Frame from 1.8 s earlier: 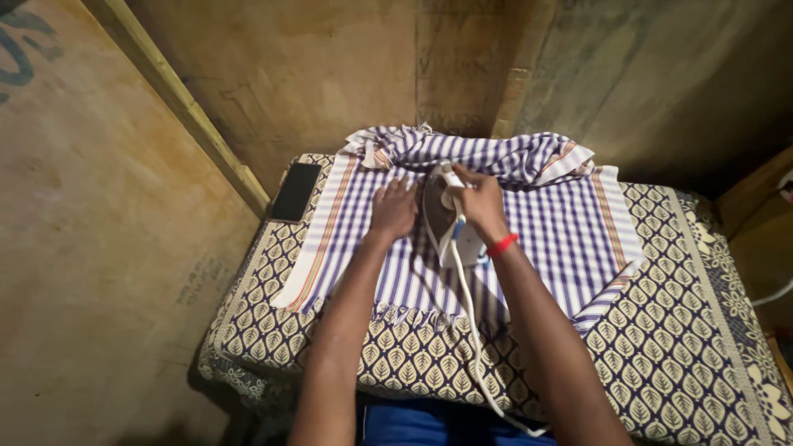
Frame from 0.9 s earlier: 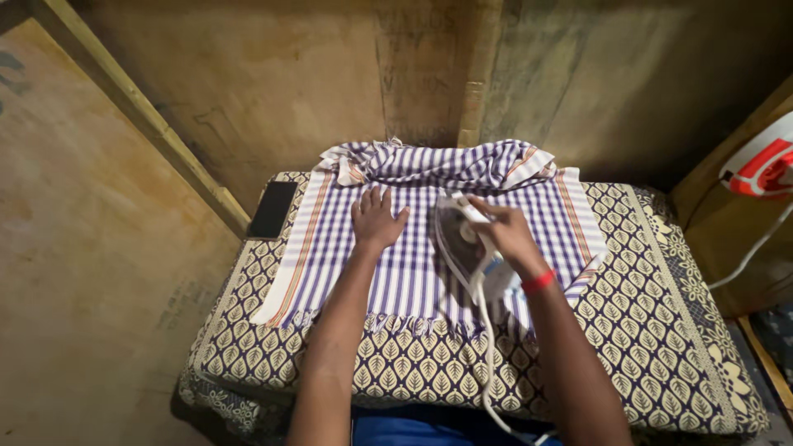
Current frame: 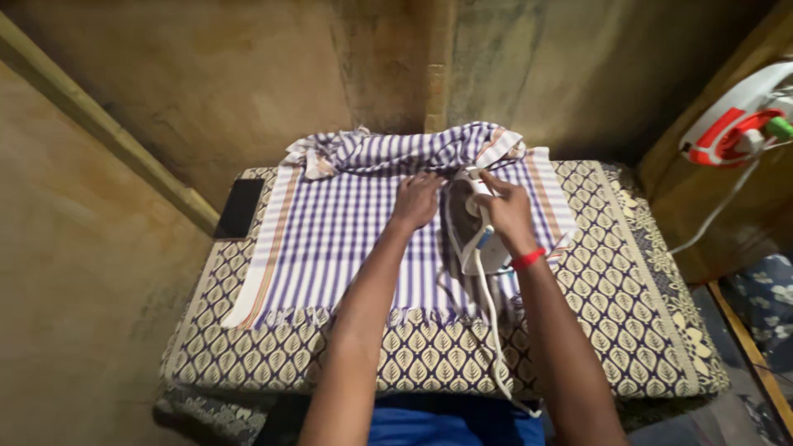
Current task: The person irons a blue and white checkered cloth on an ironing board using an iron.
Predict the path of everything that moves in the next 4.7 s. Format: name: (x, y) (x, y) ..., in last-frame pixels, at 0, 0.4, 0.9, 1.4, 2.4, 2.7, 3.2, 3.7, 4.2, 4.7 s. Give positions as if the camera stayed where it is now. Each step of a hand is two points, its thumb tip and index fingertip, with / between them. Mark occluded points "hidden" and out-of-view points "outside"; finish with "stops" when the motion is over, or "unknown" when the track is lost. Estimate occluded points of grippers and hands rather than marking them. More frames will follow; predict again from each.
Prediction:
white and grey electric iron: (475, 223) (492, 235) (506, 241) (522, 230) (552, 202) (556, 198) (558, 201) (557, 198) (568, 211) (571, 212)
left hand: (434, 192)/(443, 180) (443, 193)/(440, 176) (446, 200)/(435, 181) (466, 202)/(452, 180) (538, 286)/(517, 246) (590, 338)/(590, 296) (581, 295)/(581, 298) (611, 337)/(610, 293) (595, 354)/(617, 313) (599, 366)/(593, 339)
right hand: (475, 195)/(481, 166) (493, 207)/(495, 180) (515, 224)/(513, 199) (530, 209)/(532, 180) (562, 172)/(565, 154) (562, 169)/(567, 149) (565, 169)/(570, 150) (562, 168)/(569, 146) (577, 188)/(575, 166) (584, 193)/(578, 169)

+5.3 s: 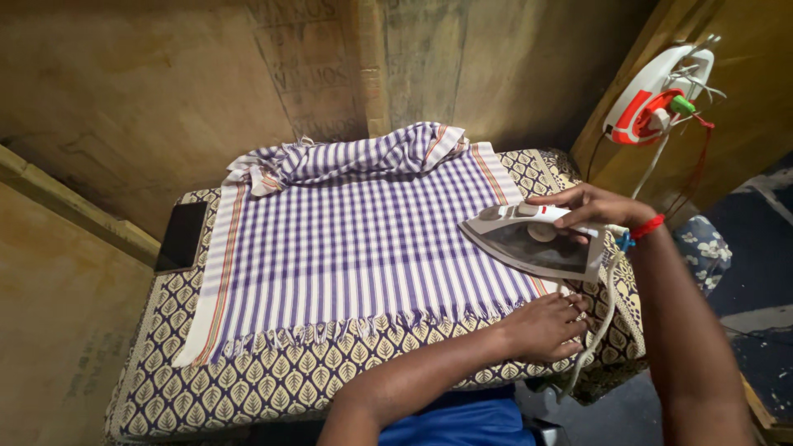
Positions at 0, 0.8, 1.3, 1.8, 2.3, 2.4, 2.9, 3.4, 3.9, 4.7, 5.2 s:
white and grey electric iron: (538, 240) (541, 265) (547, 264) (569, 275) (582, 290) (584, 291) (565, 255) (572, 261) (589, 294) (607, 321) (616, 330)
left hand: (581, 348)/(585, 322) (582, 318)/(573, 317) (460, 213)/(465, 203) (493, 236)/(495, 218) (516, 257)/(507, 226) (522, 262)/(513, 228) (519, 260)/(514, 232) (516, 254)/(517, 231) (521, 257)/(517, 228) (524, 263)/(520, 233) (526, 265)/(520, 234)
right hand: (558, 225)/(530, 204) (565, 255)/(534, 228) (567, 253)/(542, 229) (588, 262)/(580, 232) (604, 276)/(599, 252) (602, 278)/(598, 249) (581, 240)/(577, 215) (590, 255)/(582, 213) (606, 289)/(601, 250) (630, 324)/(627, 283) (644, 332)/(637, 292)

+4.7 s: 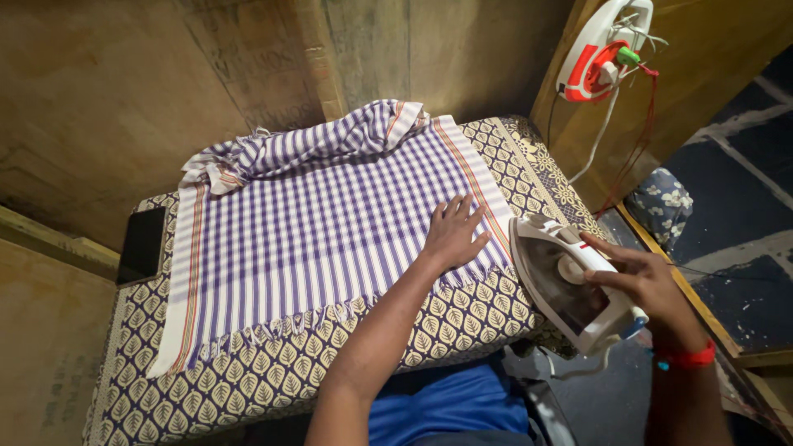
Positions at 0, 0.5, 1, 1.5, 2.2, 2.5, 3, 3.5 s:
white and grey electric iron: (569, 280) (578, 288) (600, 307) (603, 313) (570, 277) (557, 261) (516, 215) (534, 235)
left hand: (489, 234)/(483, 205) (490, 235)/(483, 206) (491, 234)/(484, 206) (491, 235)/(484, 206) (486, 232)/(484, 205) (484, 231)/(484, 205) (472, 222)/(461, 197) (470, 221)/(460, 197)
right hand: (589, 280)/(584, 241) (603, 286)/(595, 249) (625, 305)/(614, 267) (632, 311)/(619, 272) (596, 275)/(584, 234) (579, 258)/(567, 217) (531, 204)/(521, 175) (555, 221)/(540, 208)

